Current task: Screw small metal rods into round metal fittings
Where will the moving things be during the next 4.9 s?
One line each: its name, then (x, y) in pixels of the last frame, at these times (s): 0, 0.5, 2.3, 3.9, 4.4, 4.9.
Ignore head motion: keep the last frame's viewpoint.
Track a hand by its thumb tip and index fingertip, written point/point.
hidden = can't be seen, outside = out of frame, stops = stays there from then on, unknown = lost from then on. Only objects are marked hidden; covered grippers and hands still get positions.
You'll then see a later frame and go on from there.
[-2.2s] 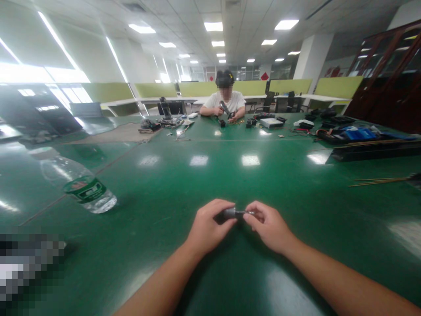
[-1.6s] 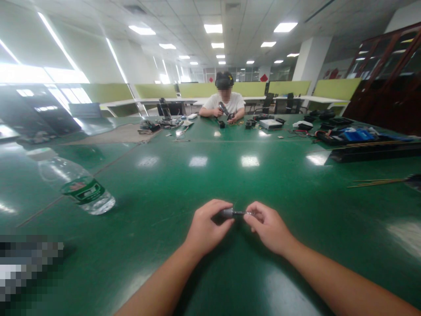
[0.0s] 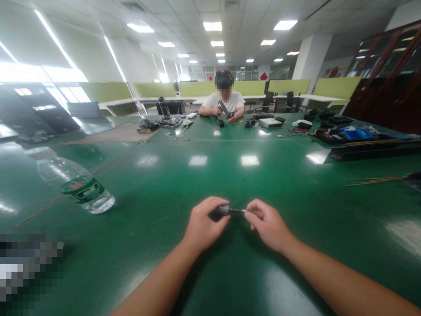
round metal fitting with rod: (226, 210) (216, 198) hidden hidden hidden (142, 224)
left hand: (227, 215)/(230, 206) (222, 201)/(218, 191) (241, 226)/(253, 214) unknown
right hand: (246, 214)/(247, 216) (251, 202)/(250, 218) (243, 214)/(244, 217) (242, 215)/(239, 215) stops

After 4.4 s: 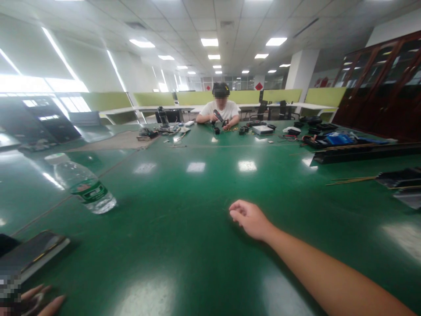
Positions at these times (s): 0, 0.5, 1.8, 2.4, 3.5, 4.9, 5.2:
round metal fitting with rod: hidden (144, 217) (225, 215) (224, 209) (227, 212) stops
right hand: (232, 213)/(230, 212) (232, 214)/(230, 211) (237, 225)/(234, 224) (238, 221)/(244, 224) (236, 219)/(231, 212) (233, 217)/(233, 216) (233, 217)/(234, 215)

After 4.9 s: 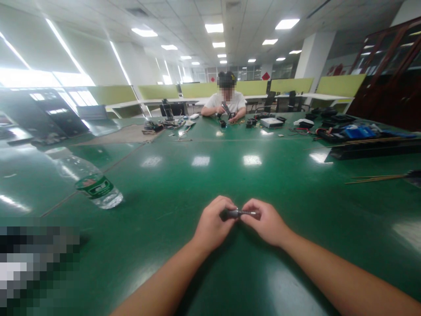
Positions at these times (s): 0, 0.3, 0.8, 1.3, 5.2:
round metal fitting with rod: (235, 213) (234, 213) (232, 211) (229, 208) (69, 291)

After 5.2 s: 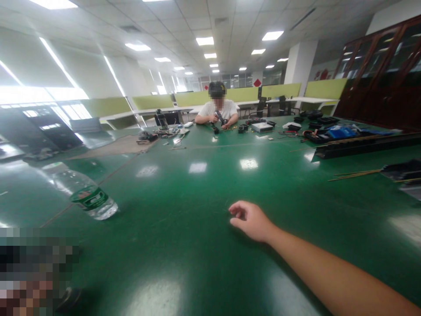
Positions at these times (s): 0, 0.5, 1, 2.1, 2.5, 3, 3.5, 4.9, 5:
round metal fitting with rod: (66, 299) (108, 254) (136, 223) (224, 210) (224, 207) (226, 209) stops

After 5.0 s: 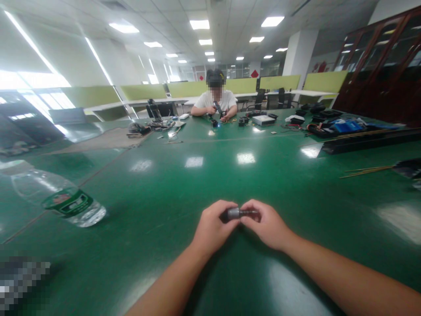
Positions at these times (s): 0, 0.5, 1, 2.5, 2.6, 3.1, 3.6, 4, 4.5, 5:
round metal fitting with rod: (236, 212) (236, 212) (234, 212) (230, 208) (229, 208) (226, 207) (217, 200) (173, 211) (113, 263) outside
left hand: (238, 219)/(238, 210) (237, 218)/(238, 209) (237, 217)/(238, 208) (232, 214)/(233, 205) (232, 214)/(233, 204) (228, 212)/(230, 202) (225, 203)/(219, 196) (185, 213)/(180, 205) unknown
right hand: (243, 219)/(241, 213) (243, 219)/(242, 214) (243, 217)/(242, 213) (243, 212)/(244, 211) (244, 212)/(244, 211) (244, 211)/(246, 211) (250, 199)/(250, 214) (249, 199)/(249, 215) (247, 201)/(248, 216) (242, 208)/(246, 220)

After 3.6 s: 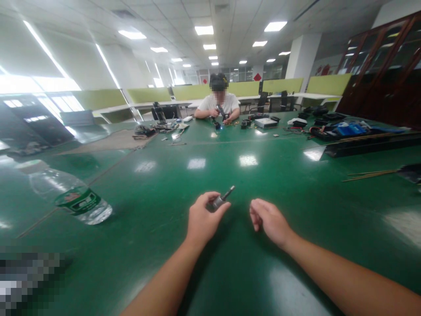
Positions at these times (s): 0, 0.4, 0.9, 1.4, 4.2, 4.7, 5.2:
round metal fitting with rod: (219, 201) (177, 210) (121, 257) outside outside (99, 265) (139, 228)
left hand: (227, 204)/(221, 197) (189, 212)/(184, 205) unknown
right hand: (251, 201)/(252, 215) (251, 201)/(250, 216) (249, 202)/(249, 218) (243, 210)/(248, 222) (237, 233)/(238, 232) stops

